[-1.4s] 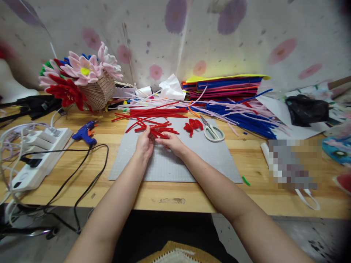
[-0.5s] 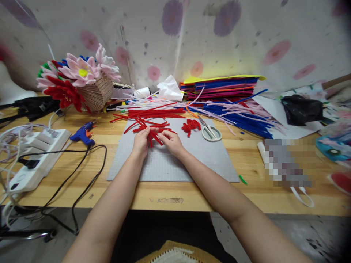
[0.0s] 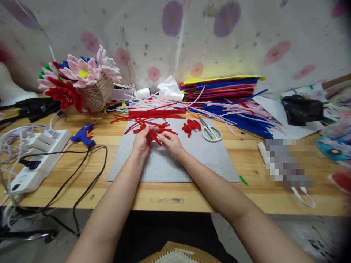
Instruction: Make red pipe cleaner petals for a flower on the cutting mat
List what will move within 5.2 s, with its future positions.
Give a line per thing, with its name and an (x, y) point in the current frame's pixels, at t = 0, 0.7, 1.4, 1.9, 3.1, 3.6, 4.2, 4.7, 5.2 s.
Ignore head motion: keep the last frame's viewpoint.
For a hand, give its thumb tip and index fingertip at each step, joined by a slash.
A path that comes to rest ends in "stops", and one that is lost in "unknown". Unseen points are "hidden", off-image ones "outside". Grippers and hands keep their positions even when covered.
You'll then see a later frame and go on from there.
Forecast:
red pipe cleaner petal: (154, 134) (158, 133) (153, 137) (166, 137) (165, 131) (162, 135) (166, 137) (162, 129) (158, 136)
left hand: (123, 124)/(128, 127) (133, 127)/(138, 127) (124, 128)/(126, 129) (142, 135)/(143, 138) (138, 135)/(139, 138) (135, 137)/(134, 139) (141, 139)/(141, 144) (136, 131)/(139, 132) (133, 129)/(137, 126)
right hand: (134, 134)/(137, 141) (134, 133)/(134, 136) (128, 140)/(133, 143) (139, 127)/(143, 132) (138, 130)/(140, 133) (138, 134)/(137, 134) (140, 137)/(144, 136) (140, 129)/(141, 132) (134, 132)/(131, 132)

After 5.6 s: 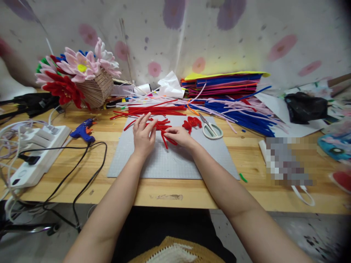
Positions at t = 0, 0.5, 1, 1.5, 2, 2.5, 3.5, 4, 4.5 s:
left hand: (132, 126)/(134, 119) (142, 132)/(141, 132) (140, 132)/(132, 131) (135, 127)/(130, 133) (134, 127)/(132, 134) (133, 125)/(129, 133) (135, 128)/(135, 128) stops
right hand: (139, 133)/(139, 134) (141, 128)/(139, 128) (138, 129)/(137, 131) (135, 130)/(139, 137) (136, 130)/(139, 137) (131, 132)/(135, 139) (135, 132)/(138, 140) (134, 130)/(136, 139) (139, 128)/(137, 130)

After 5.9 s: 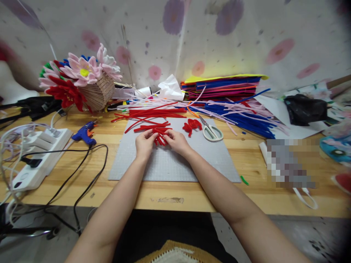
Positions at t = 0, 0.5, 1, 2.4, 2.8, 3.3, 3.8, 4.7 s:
red pipe cleaner petal: (161, 138) (159, 137) (157, 134) (168, 138) (167, 138) (168, 136) (170, 133) (168, 132)
left hand: (133, 131)/(131, 127) (132, 129)/(129, 126) (131, 128)/(128, 125) (145, 136)/(146, 136) (144, 135)/(145, 138) (143, 135)/(142, 136) (145, 140)/(141, 135) (143, 134)/(145, 138)
right hand: (138, 134)/(138, 137) (137, 131)/(134, 137) (129, 137)/(128, 139) (141, 128)/(139, 131) (140, 129)/(139, 133) (141, 128)/(141, 131) (141, 127)/(143, 131) (139, 130)/(140, 134)

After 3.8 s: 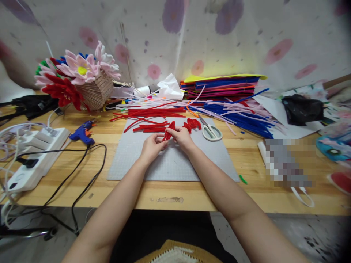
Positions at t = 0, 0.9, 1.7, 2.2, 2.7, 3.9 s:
red pipe cleaner petal: (169, 132) (167, 132) (168, 131) (163, 127) (163, 129) (168, 130)
left hand: (144, 139)/(141, 134) (142, 133)/(144, 138) (144, 133)/(143, 137) (140, 129)/(139, 133) (143, 132)/(143, 134) (147, 136)/(146, 139)

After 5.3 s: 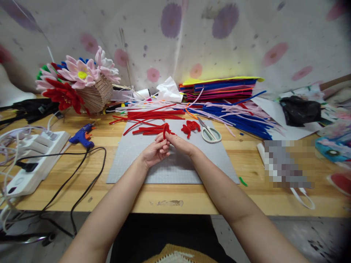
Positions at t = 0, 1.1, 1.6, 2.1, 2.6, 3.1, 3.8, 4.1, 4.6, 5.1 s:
left hand: (143, 139)/(143, 140) (141, 136)/(139, 138) (142, 133)/(144, 135) (138, 137)/(139, 137) (140, 133)/(138, 134) (141, 135)/(140, 136) stops
right hand: (139, 131)/(133, 142) (138, 132)/(138, 133) (143, 130)/(142, 132) (137, 133)/(138, 135) (138, 130)/(139, 133) (139, 129)/(140, 132) (137, 132)/(138, 134) (139, 133)/(140, 136) (140, 135)/(141, 139) (138, 132)/(139, 136)

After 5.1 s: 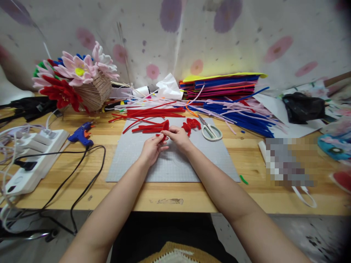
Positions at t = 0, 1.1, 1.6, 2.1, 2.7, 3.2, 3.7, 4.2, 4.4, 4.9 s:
left hand: (138, 133)/(140, 135) (142, 134)/(141, 137) (142, 136)/(142, 139) (140, 137)/(141, 138) (138, 132)/(137, 131) (139, 132)/(138, 128) (137, 132)/(136, 130) (137, 136)/(135, 131) (137, 132)/(132, 128) (141, 131)/(140, 127)

